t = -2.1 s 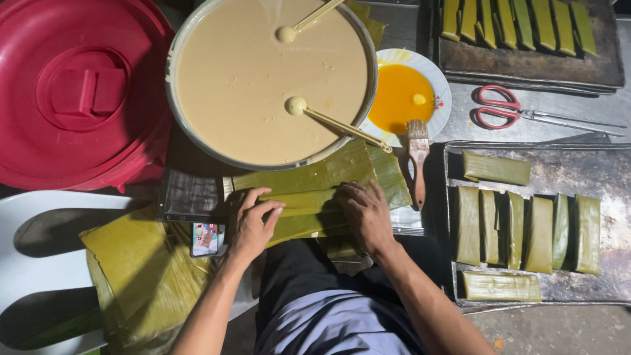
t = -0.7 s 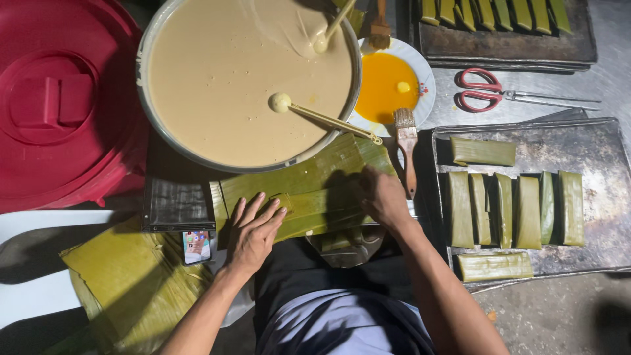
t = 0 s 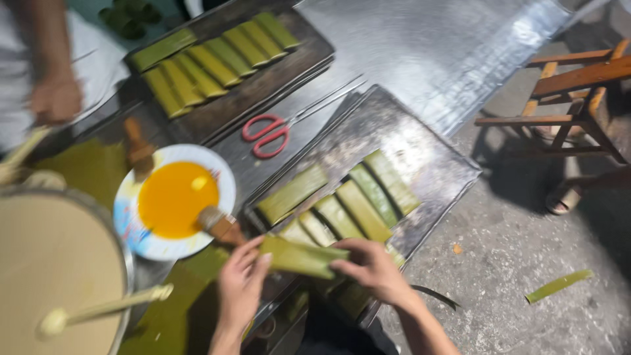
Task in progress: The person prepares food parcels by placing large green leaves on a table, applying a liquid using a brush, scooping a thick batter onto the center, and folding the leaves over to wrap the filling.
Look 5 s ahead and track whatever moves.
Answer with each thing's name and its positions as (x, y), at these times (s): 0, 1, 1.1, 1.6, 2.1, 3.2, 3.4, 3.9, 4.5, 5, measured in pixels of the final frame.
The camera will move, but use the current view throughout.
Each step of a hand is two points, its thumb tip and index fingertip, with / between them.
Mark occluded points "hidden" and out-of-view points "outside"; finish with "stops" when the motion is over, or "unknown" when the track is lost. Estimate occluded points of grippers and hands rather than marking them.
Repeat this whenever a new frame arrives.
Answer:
wooden-handled pastry brush: (229, 232) (239, 205) (234, 211) (219, 291) (220, 225) (218, 232) stops
cream plastic ladle: (104, 308) (104, 308) (104, 308) (104, 308) (104, 308) (130, 231) (170, 308) (123, 332) (92, 301) (92, 301)
banana leaf wrapper: (301, 257) (393, 163) stops
banana leaf wrapper: hidden (192, 312) (189, 320) (176, 334) (176, 332) (182, 325) (182, 329) (180, 330) (187, 312) (191, 326)
left hand: (264, 260)/(260, 243) outside outside outside outside outside outside outside (151, 354)/(124, 336) outside
right hand: (334, 265)/(331, 250) (266, 242)/(248, 209) (247, 236)/(236, 209) (255, 295)/(238, 285) (248, 253)/(235, 227) (165, 214)/(169, 207) (210, 283)/(201, 277) (182, 311)/(147, 313) (180, 297)/(160, 290) (206, 326)/(186, 294)

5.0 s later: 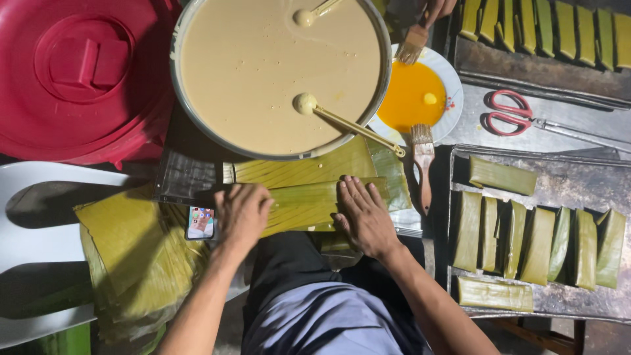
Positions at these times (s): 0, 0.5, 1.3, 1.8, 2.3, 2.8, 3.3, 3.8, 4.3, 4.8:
wooden-handled pastry brush: (423, 163) (423, 163) (423, 163) (423, 163) (423, 163) (391, 171) (378, 172) (390, 167) stops
cream plastic ladle: (348, 125) (348, 125) (348, 125) (348, 125) (348, 125) (348, 125) (348, 125) (312, 125) (378, 110) (331, 211)
banana leaf wrapper: (308, 204) (320, 208) (325, 210) (586, 252) (610, 252) stops
banana leaf wrapper: hidden hidden hidden (311, 182) (304, 199) (293, 201) (285, 196) (290, 198) (296, 195) (299, 194)
left hand: (269, 207)/(264, 204) (291, 213)/(278, 179) (308, 187)/(305, 198) (324, 218)/(328, 210) (259, 245)/(265, 231) (258, 233)/(261, 225) (257, 231)/(257, 227) (256, 227)/(255, 222) (258, 229)/(257, 224) (261, 233)/(261, 227)
right hand: (338, 218)/(344, 184) (348, 206)/(351, 187) (346, 230)/(346, 198) (599, 256)/(606, 260) (467, 218)/(480, 204) (395, 206)/(405, 178) (384, 202)/(384, 192) (347, 151)/(344, 130) (408, 129)/(405, 123) (364, 230)/(348, 209)

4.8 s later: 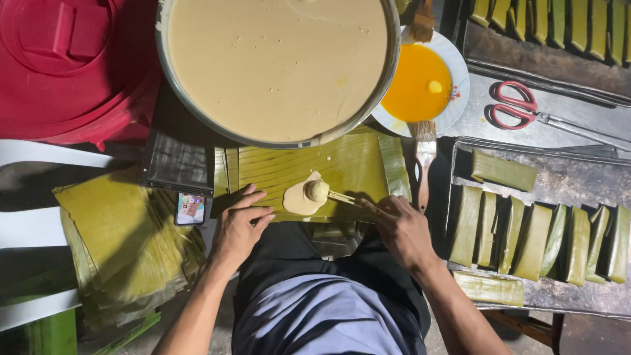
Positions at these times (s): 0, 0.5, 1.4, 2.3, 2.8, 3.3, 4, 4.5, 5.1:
wooden-handled pastry brush: (425, 160) (425, 160) (425, 160) (425, 160) (425, 160) (425, 160) (448, 157) (352, 189) (399, 164)
cream plastic ladle: (347, 199) (331, 113) (346, 127) stops
banana leaf wrapper: (311, 179) (306, 182) (313, 189) (340, 212) (347, 213) outside outside (618, 260) (618, 260)
banana leaf wrapper: hidden hidden hidden hidden hidden (316, 167) (310, 182) (292, 183) (292, 191)
left hand: (270, 218)/(270, 212) (269, 181)/(265, 176) (267, 191)/(258, 186) (307, 224)/(314, 203) (322, 179)/(328, 176) (330, 196)/(335, 190) (258, 225)/(266, 215) (266, 230)/(266, 221) (264, 228)/(267, 223)
right hand: (377, 219)/(362, 198) (369, 145)/(355, 126) (342, 209)/(349, 176) (372, 190)/(376, 179) (359, 224)/(356, 192) (610, 257)/(613, 253) (414, 193)/(429, 165) (382, 218)/(385, 212) (415, 179)/(418, 162)

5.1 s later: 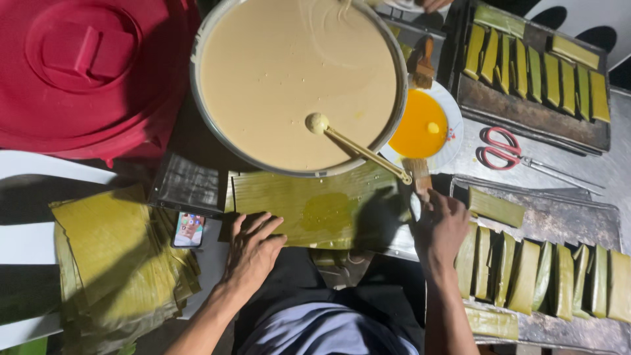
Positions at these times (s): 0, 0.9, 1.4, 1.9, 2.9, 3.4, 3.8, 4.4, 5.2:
cream plastic ladle: (358, 148) (412, 132) (352, 223) (358, 136) stops
banana leaf wrapper: (311, 207) (317, 202) (315, 203) (313, 201) (326, 212) (336, 213) (326, 211) (466, 271) outside
left hand: (279, 243)/(281, 238) (276, 240)/(275, 234) (274, 243)/(272, 236) (275, 203)/(273, 188) (287, 198)/(283, 183) (300, 232)/(307, 204) (300, 225)/(302, 217) (381, 220)/(388, 211) (277, 252)/(281, 239)
right hand: (429, 199)/(431, 183) (446, 147)/(440, 143) (380, 239)/(369, 221) (349, 203)/(346, 195) (344, 239)/(354, 205) (382, 213)/(391, 194) (341, 225)/(341, 197) (446, 274)/(445, 255) (630, 342)/outside

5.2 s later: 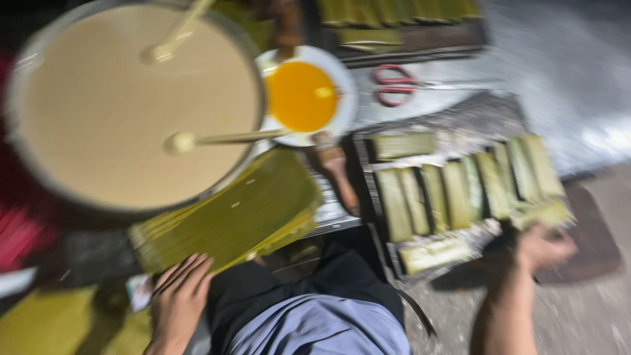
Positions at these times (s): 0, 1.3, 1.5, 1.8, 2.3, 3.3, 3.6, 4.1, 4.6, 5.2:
wooden-handled pastry brush: (335, 170) (270, 220) (322, 149) (274, 205) (315, 157) (298, 173) stops
cream plastic ladle: (227, 138) (227, 138) (227, 138) (227, 138) (227, 138) (257, 86) (254, 180) (257, 234) (206, 153) (206, 153)
banana leaf wrapper: (540, 215) (510, 227) stops
banana leaf wrapper: (232, 215) (210, 242) (277, 278) hidden hidden hidden hidden hidden hidden hidden
banana leaf wrapper: hidden (192, 206) (192, 206) (209, 230) (216, 230) (225, 227) (227, 231) (229, 225) (227, 226) (228, 233)
left hand: (205, 280)/(203, 266) (215, 282)/(218, 276) (266, 311)/(275, 298) (207, 281)/(202, 273) (187, 281)/(190, 267) (193, 273)/(192, 267) (195, 273)/(193, 268) (198, 280)/(197, 273) (184, 242)/(182, 232) (199, 255)/(195, 245)
right hand: (547, 218)/(570, 226) (288, 233)/(268, 220) (322, 168)/(319, 149) (304, 233)/(281, 215) (323, 189)/(321, 168) (280, 96)/(276, 88) (294, 180)/(279, 173) (293, 242)/(271, 227) (236, 199)/(229, 199) (256, 230)/(242, 217)

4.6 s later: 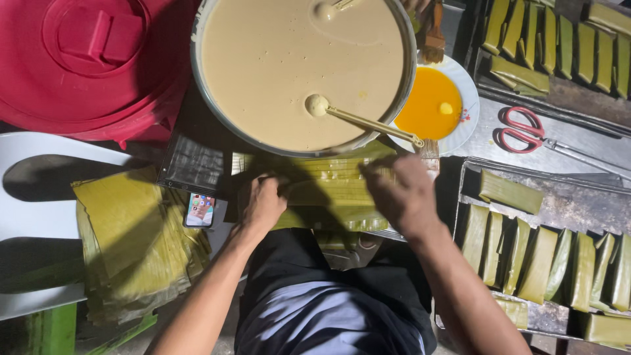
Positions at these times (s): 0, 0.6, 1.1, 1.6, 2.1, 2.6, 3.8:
banana leaf wrapper: (323, 191) (316, 197) (322, 195) (335, 202) (350, 204) (576, 184) (578, 213)
left hand: (285, 188)/(286, 179) (295, 206)/(296, 196) (295, 184)/(294, 169) (306, 232)/(313, 199) (322, 189)/(328, 185) (571, 182)/(580, 174) (449, 234)/(432, 228)
right hand: (368, 174)/(367, 172) (354, 207)/(346, 189) (350, 222)/(363, 189) (379, 195)/(386, 181) (394, 215)/(398, 196) outside (619, 294)/(607, 298)

